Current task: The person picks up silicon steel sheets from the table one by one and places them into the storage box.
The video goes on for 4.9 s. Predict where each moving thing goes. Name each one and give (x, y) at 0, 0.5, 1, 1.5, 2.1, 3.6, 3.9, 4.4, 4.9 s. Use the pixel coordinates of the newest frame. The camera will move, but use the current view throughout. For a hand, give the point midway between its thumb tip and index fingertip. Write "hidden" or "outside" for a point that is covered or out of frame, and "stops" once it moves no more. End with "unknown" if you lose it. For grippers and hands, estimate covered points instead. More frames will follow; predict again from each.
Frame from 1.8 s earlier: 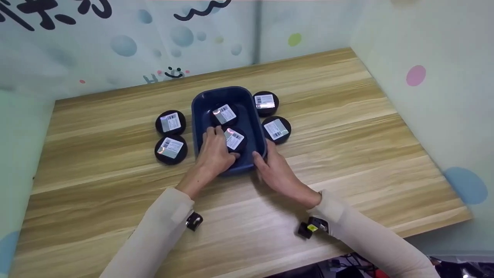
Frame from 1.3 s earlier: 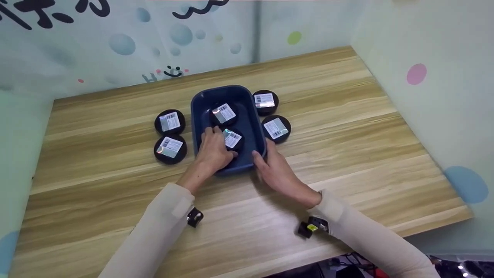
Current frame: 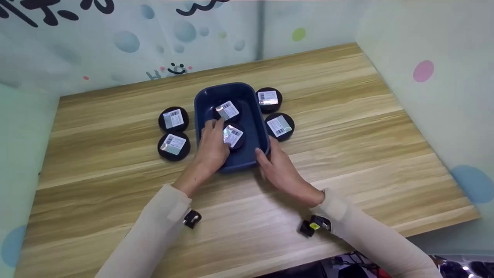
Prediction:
left hand: (223, 126) (222, 126) (219, 129) (200, 133) (193, 137) (202, 145) stops

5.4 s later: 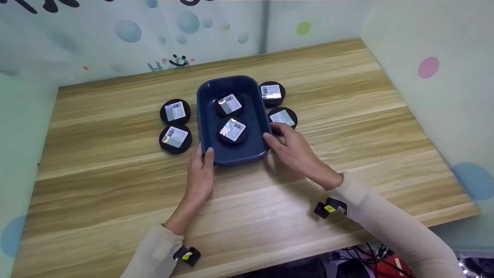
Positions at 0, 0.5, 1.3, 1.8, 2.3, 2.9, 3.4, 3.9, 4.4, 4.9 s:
right hand: (265, 123) (270, 118) (277, 111) (277, 112) (279, 114) (278, 115) (280, 115) (281, 118) (280, 117) (283, 114)

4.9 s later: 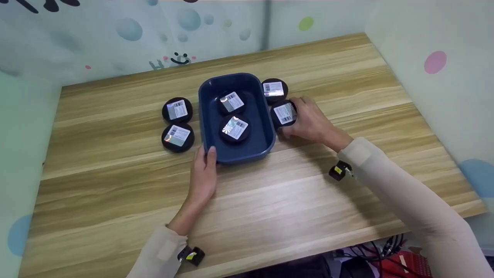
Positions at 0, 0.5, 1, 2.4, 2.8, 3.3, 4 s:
round black labelled disc: (284, 114) (285, 109) (284, 104) (267, 94) (257, 93) (246, 93) (233, 96)
right hand: (285, 111) (284, 105) (284, 101) (267, 91) (257, 89) (247, 89) (233, 91)

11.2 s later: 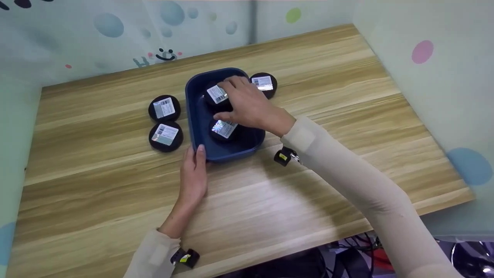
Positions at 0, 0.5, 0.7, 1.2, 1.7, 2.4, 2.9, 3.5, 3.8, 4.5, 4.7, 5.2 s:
right hand: (216, 95) (216, 101) (217, 103) (221, 112) (224, 122) (237, 122) (249, 114) (249, 116) (251, 116) (251, 121) stops

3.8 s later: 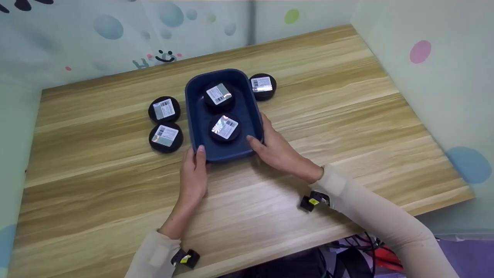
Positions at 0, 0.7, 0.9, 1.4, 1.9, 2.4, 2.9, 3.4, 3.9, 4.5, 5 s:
left hand: (200, 138) (200, 138) (200, 137) (199, 138) (194, 141) (184, 140) (178, 144) (171, 137) (170, 133) (169, 128) (169, 127)

